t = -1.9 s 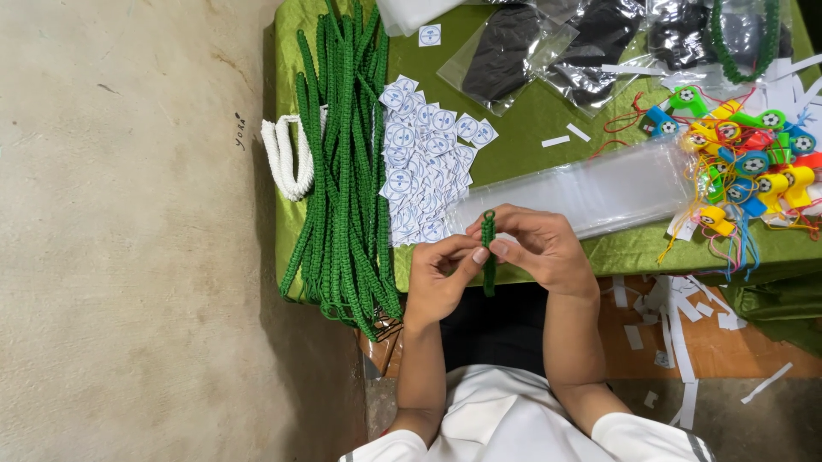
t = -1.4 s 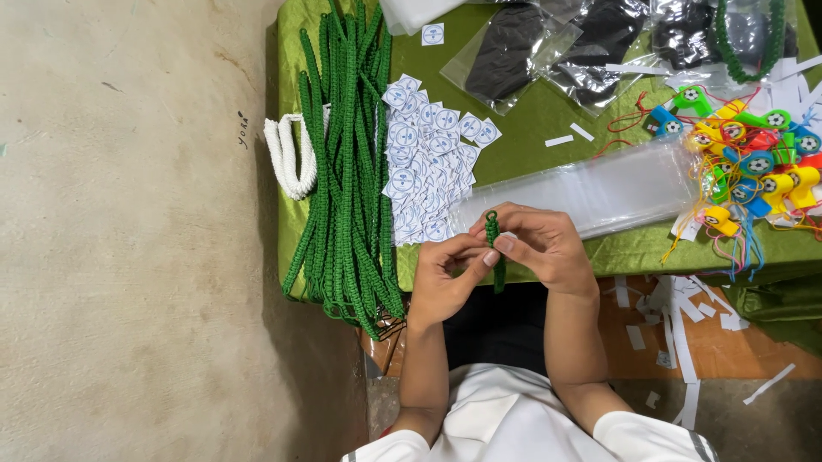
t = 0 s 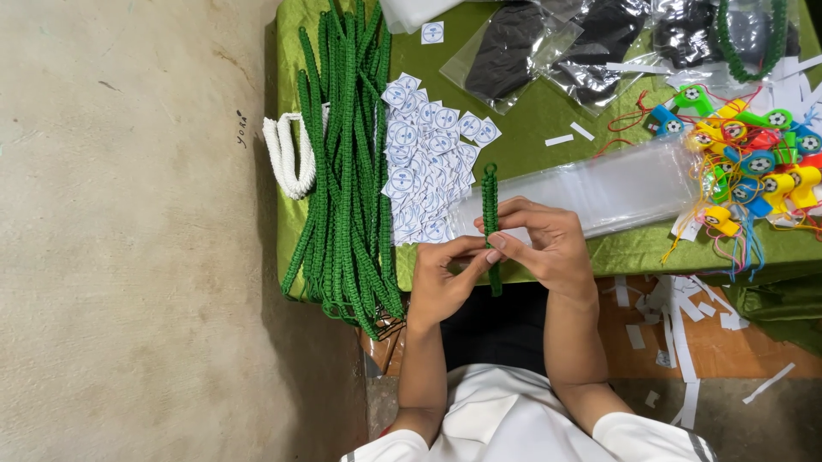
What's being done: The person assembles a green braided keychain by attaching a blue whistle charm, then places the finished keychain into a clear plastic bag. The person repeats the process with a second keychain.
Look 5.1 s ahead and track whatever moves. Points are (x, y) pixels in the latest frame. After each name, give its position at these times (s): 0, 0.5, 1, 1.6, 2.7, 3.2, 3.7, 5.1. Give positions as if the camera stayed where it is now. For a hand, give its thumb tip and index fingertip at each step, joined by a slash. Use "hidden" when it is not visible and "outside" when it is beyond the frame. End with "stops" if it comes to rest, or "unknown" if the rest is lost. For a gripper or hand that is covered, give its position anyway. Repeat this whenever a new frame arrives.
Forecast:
green braided cord: (492, 234) (478, 206) (508, 186) (472, 186) (493, 196) (458, 135) (422, 120) (430, 170)
left hand: (498, 254)/(501, 246) (494, 257)/(496, 252) (498, 266)/(497, 254) (501, 269)/(487, 247) (505, 217)/(503, 206) (418, 67)/(435, 67) (284, 4)/outside (441, 173)/(466, 156)
right hand: (487, 238)/(489, 237) (487, 241)/(487, 236) (498, 226)/(498, 226) (479, 242)/(485, 239) (489, 247)/(495, 245) (496, 250)/(486, 258) (527, 257)/(515, 265) (476, 308)/(469, 299)

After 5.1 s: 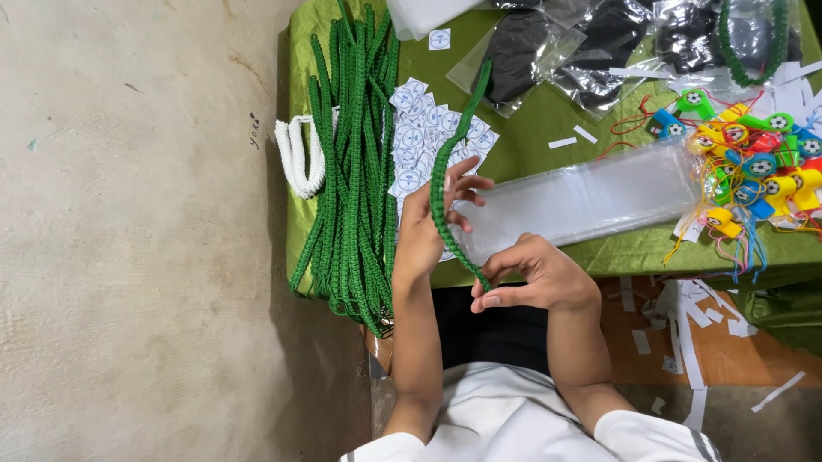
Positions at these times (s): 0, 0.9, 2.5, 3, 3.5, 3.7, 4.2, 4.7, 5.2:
green braided cord: (439, 173) (491, 155) (539, 181) (562, 158) (535, 141) (524, 154) (519, 157) (423, 116) (407, 126)
left hand: (450, 175)/(474, 160) (480, 281)/(494, 285) (436, 326)/(441, 328) (422, 327)/(428, 330) (376, 193)/(392, 193) (392, 86)/(396, 107) (569, 68)/(555, 73) (509, 102)/(490, 102) (529, 125)/(510, 121)
right hand: (482, 307)/(476, 298) (467, 262)/(478, 271) (627, 62)/(597, 110) unknown

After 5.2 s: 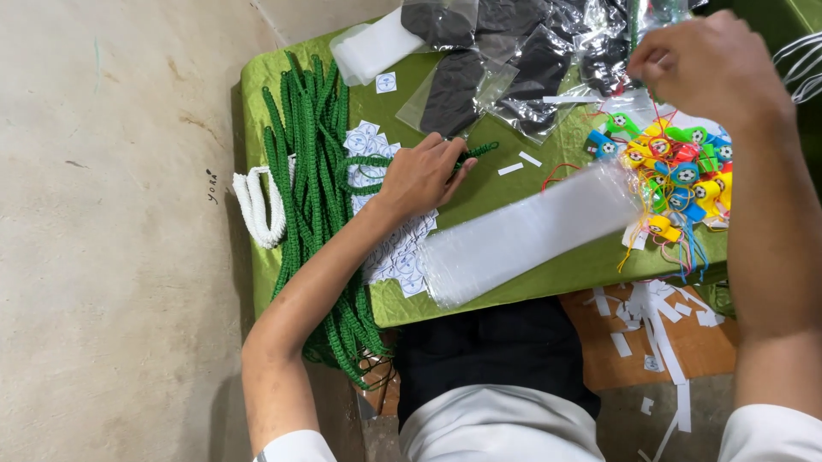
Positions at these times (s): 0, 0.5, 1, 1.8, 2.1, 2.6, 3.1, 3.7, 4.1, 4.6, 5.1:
green braided cord: (360, 173) (345, 174) (338, 173) (348, 171) stops
blue whistle with red string: (685, 173) hidden hidden (436, 169) (428, 168) (432, 169) (435, 169) (442, 149) hidden hidden hidden
left hand: (474, 162)/(457, 159) (460, 146)/(446, 146) (456, 144)/(443, 143) (463, 157)/(434, 161) (456, 153)/(437, 156) (456, 149)/(437, 160) (464, 160)/(446, 156) (448, 153)/(453, 140) (446, 152)/(453, 142) (452, 156)/(459, 143) (454, 159)/(463, 145)

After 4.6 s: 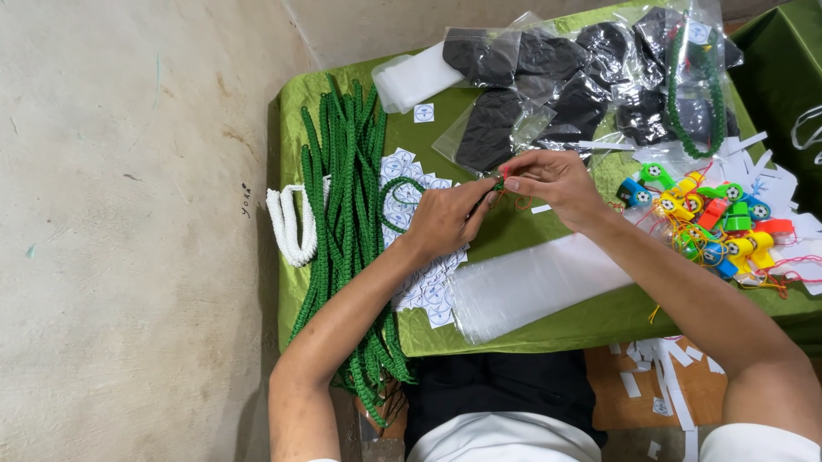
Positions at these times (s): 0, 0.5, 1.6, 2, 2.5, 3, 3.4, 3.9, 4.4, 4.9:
blue whistle with red string: hidden hidden (481, 190) (473, 189) (482, 192) (491, 196) (499, 198) (490, 206) (489, 174) (499, 219)
left hand: (493, 194)/(500, 182) (494, 197)/(503, 185) (461, 187)/(474, 163) (467, 172)/(473, 177) (481, 185)/(489, 182) (480, 183)/(483, 180) (487, 187)/(491, 182) (481, 186)/(492, 180) (470, 174)/(471, 167) (494, 202)/(497, 196)
right hand: (507, 185)/(506, 171) (501, 193)/(509, 181) (621, 104)/(634, 96) (643, 93)/(661, 87) (496, 195)/(488, 178) (498, 187)/(491, 181) (531, 165)/(526, 163) (535, 153)/(526, 150) (494, 203)/(483, 201) (511, 178)/(504, 178)

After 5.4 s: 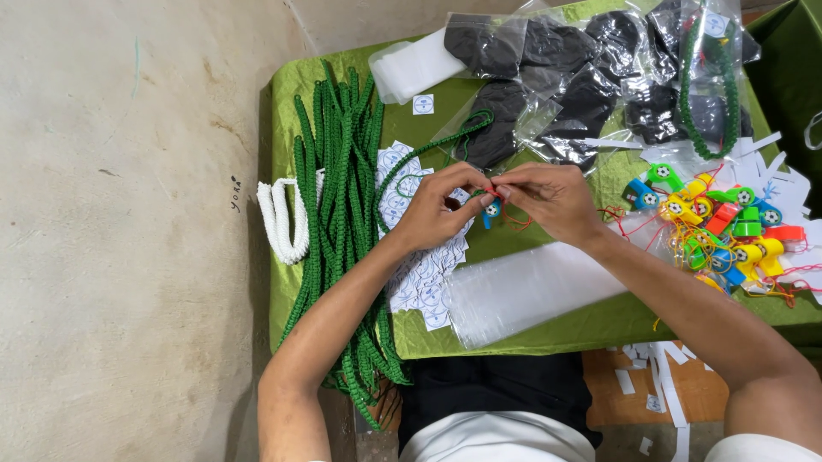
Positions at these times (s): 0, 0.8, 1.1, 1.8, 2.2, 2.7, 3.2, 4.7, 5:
green braided cord: (379, 196) (379, 196) (378, 195) (379, 194) (379, 193) (379, 194) (379, 194) (450, 179) (455, 197)
blue whistle with red string: (491, 213) (491, 213) (494, 212) (495, 213) (494, 217) (495, 228) (491, 239) (565, 132) (570, 145)
left hand: (489, 191)/(494, 189) (485, 193)/(489, 182) (483, 191)/(491, 184) (487, 191)/(491, 183) (491, 196)/(492, 187) (497, 206)/(498, 194) (497, 218)/(502, 211) (475, 177)/(467, 176) (489, 194)/(477, 191)
right hand: (502, 189)/(494, 180) (499, 192)/(498, 193) (498, 193)/(496, 194) (499, 187)/(498, 181) (497, 196)/(494, 192) (501, 198)/(500, 197) (520, 182)/(515, 184) (556, 139)/(564, 107) (500, 195)/(491, 161)

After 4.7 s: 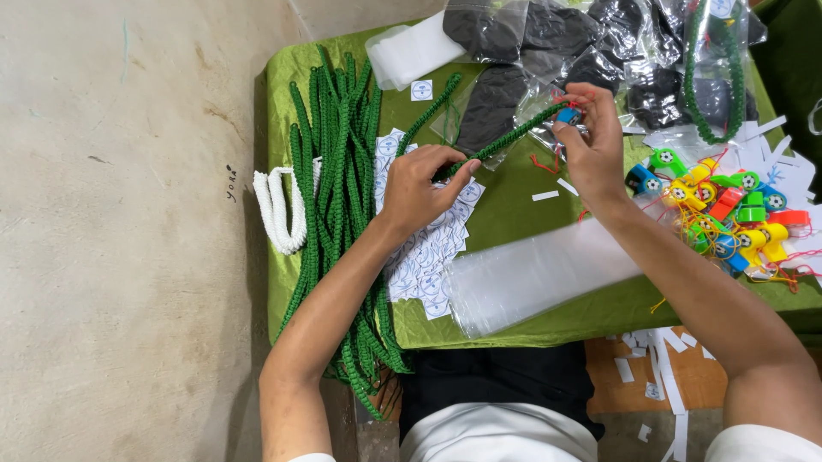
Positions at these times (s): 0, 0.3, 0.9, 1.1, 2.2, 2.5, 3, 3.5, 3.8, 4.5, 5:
green braided cord: (450, 167) (455, 184) (438, 185) (431, 194) (454, 159) (459, 153) (450, 125) (446, 148) (473, 144) (492, 146) (492, 146)
blue whistle with red string: (566, 117) (572, 130) (584, 161) stops
clear plastic bag: (559, 271) (559, 271) (559, 271) (559, 271) (559, 271) (559, 271) (559, 271) (559, 271) (559, 271) (554, 269) (555, 239)
left hand: (475, 164)/(467, 163) (489, 181)/(477, 178) (436, 148)/(423, 164) (418, 162)/(418, 143) (415, 158)/(436, 134) (425, 158)/(449, 133) (456, 156)/(423, 95) (449, 146)/(423, 134) (462, 150)/(423, 110) (498, 280)/(486, 247) (480, 219)/(487, 214)
right hand: (557, 124)/(566, 91) (500, 182)/(491, 147) (504, 183)/(498, 174) (505, 184)/(495, 182) (513, 163)/(504, 161) (522, 152)/(516, 144) (518, 152)/(511, 141) (504, 167)/(503, 152) (535, 147)/(529, 136) (510, 171)/(508, 168) (512, 222)/(509, 207)

